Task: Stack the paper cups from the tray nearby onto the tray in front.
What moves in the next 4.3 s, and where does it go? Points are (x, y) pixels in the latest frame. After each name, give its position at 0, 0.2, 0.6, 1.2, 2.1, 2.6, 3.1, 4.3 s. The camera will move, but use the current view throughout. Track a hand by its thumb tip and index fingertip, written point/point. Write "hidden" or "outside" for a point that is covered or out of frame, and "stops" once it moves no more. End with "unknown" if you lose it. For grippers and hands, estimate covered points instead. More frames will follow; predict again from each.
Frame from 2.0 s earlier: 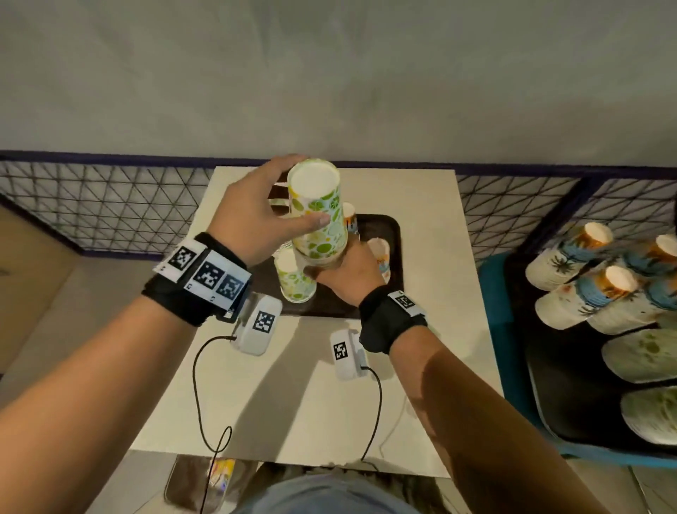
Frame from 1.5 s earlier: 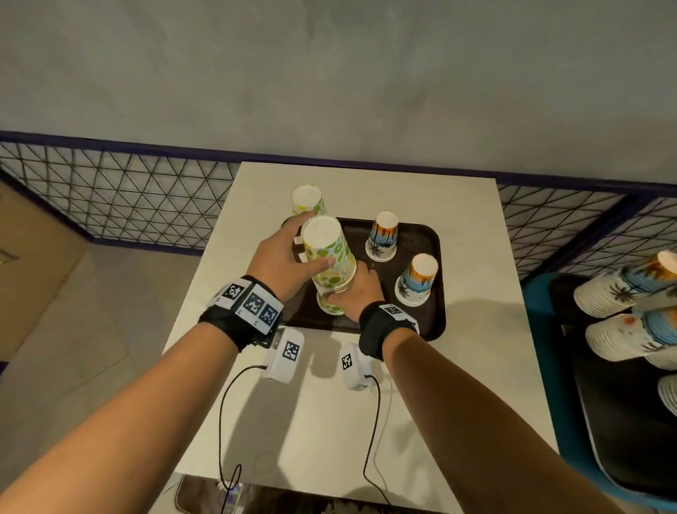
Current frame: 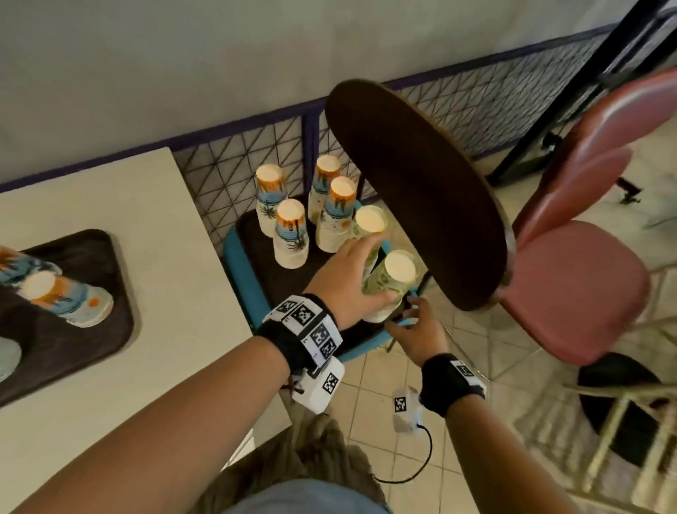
green leaf-print paper cup stack: (389, 284) (390, 283) (358, 290) (304, 280) outside outside outside outside
green leaf-print paper cup stack: (367, 231) (367, 231) (367, 231) (367, 231) hidden hidden hidden (360, 269)
left hand: (394, 293)/(381, 233) (413, 296)/(411, 246) (376, 292)/(370, 257) (321, 284)/(298, 238) outside outside outside (350, 295)/(335, 282)
right hand: (384, 325)/(405, 302) (374, 319)/(394, 293) (359, 320)/(381, 285) (310, 329)/(325, 291) outside outside outside (360, 248)/(382, 239)

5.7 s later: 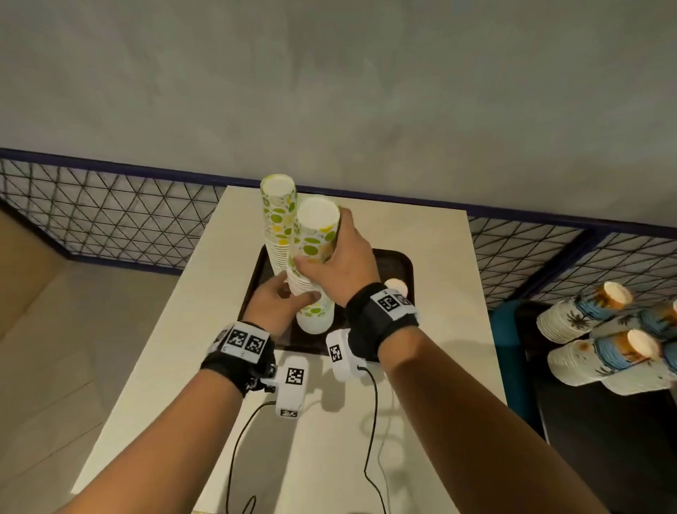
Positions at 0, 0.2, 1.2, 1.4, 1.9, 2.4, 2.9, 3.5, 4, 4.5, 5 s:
green leaf-print paper cup stack: (312, 246) (309, 265) (280, 273) stops
orange and blue paper cup stack: (601, 357) (601, 357) (601, 357) (620, 357) (581, 367) (516, 296) (376, 204) (369, 243) stops
orange and blue paper cup stack: (583, 312) (583, 312) (583, 312) (583, 312) (583, 312) (583, 312) (583, 312) (583, 312) (583, 312) (587, 327) (592, 363)
left hand: (320, 298)/(310, 277) (323, 324)/(307, 293) (638, 369)/(636, 313) (663, 378)/(673, 326) (639, 379)/(645, 346) (619, 304)/(610, 262) (409, 177)/(405, 153) (378, 228)/(364, 213) (524, 257)/(513, 222) (579, 358)/(540, 326) (598, 383)/(557, 368)
right hand: (293, 258)/(325, 212) (292, 277)/(319, 234) (617, 403)/(637, 390) (593, 397)/(617, 376) (577, 388)/(592, 360) (511, 333)/(514, 296) (374, 236)/(379, 208) (383, 250)/(383, 221) (594, 268)/(612, 238) (604, 323)/(622, 299) (627, 365)/(649, 349)

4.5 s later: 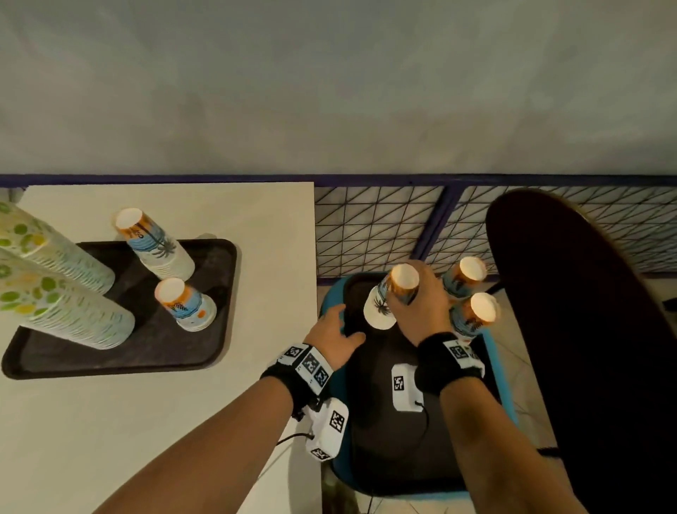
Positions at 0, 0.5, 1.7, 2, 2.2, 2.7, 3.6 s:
orange and blue paper cup stack: (390, 296) (398, 332) (159, 294) stops
orange and blue paper cup stack: (473, 316) (473, 316) (473, 316) (473, 316) (473, 316) (451, 333) (293, 209)
left hand: (366, 333)/(343, 303) (386, 357)/(369, 342) (178, 360)/(164, 349) (212, 373)/(209, 352) (287, 373)/(285, 346) (402, 386)/(386, 343) (249, 264)/(239, 249)
right hand: (387, 293)/(407, 265) (405, 335)/(428, 314) (142, 309)/(159, 263) (218, 315)/(245, 270) (350, 316)/(366, 288) (452, 332)/(478, 301) (262, 219)/(302, 184)

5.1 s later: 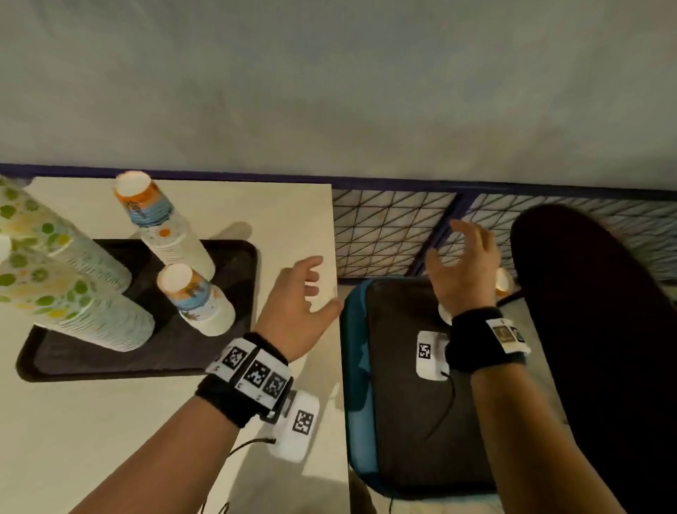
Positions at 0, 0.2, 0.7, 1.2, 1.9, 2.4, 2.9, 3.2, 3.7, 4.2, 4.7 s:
orange and blue paper cup stack: (151, 211) (151, 211) (151, 211) (151, 211) (151, 211) (151, 211) (153, 227) (180, 215) (168, 250) (155, 263) (145, 265)
orange and blue paper cup stack: (500, 283) (477, 299) (442, 353) (363, 314) (151, 256) (155, 279) (146, 279) (156, 282) (178, 265) (183, 257) (186, 258)
left hand: (337, 300)/(320, 258) (404, 334)/(385, 293) (428, 384)/(400, 356) (347, 349)/(325, 320) (182, 307)/(173, 276) (159, 331)/(149, 278) (104, 186)/(94, 119) (152, 228)/(154, 171) (143, 234)/(149, 205) (125, 248)/(141, 213) (123, 256)/(142, 213)
right hand: (426, 252)/(450, 223) (473, 278)/(496, 253) (448, 345)/(478, 323) (357, 332)/(384, 296) (122, 269)/(157, 222) (144, 297)/(177, 247) (126, 288)/(152, 219) (143, 291)/(153, 236) (164, 268)/(176, 218) (165, 258)/(174, 209) (161, 257)/(182, 208)

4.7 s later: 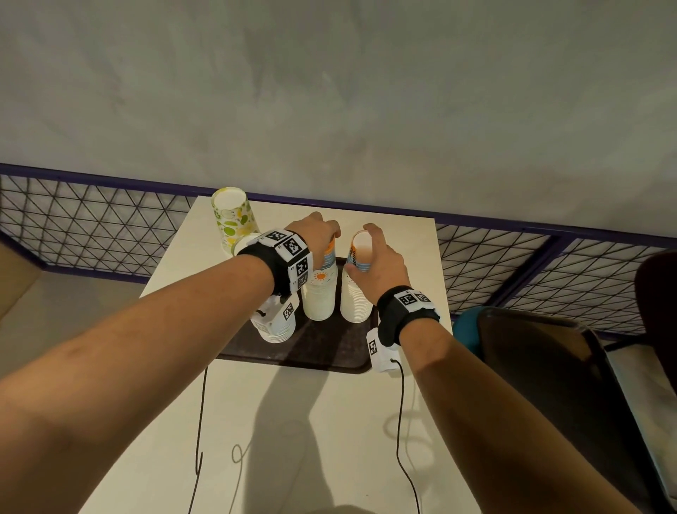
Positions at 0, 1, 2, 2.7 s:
green leaf-print paper cup stack: (235, 219) (237, 224) (242, 245) (230, 255)
green leaf-print paper cup stack: (264, 294) (261, 279) (260, 268) (264, 257)
orange and blue paper cup stack: (322, 270) (319, 251) stops
left hand: (322, 260)/(334, 229) (223, 216)/(223, 161) (226, 241)/(229, 193) (207, 254)/(218, 207)
right hand: (349, 264)/(368, 227) (263, 288)/(276, 222) (244, 273)/(249, 216) (248, 258)/(256, 205)

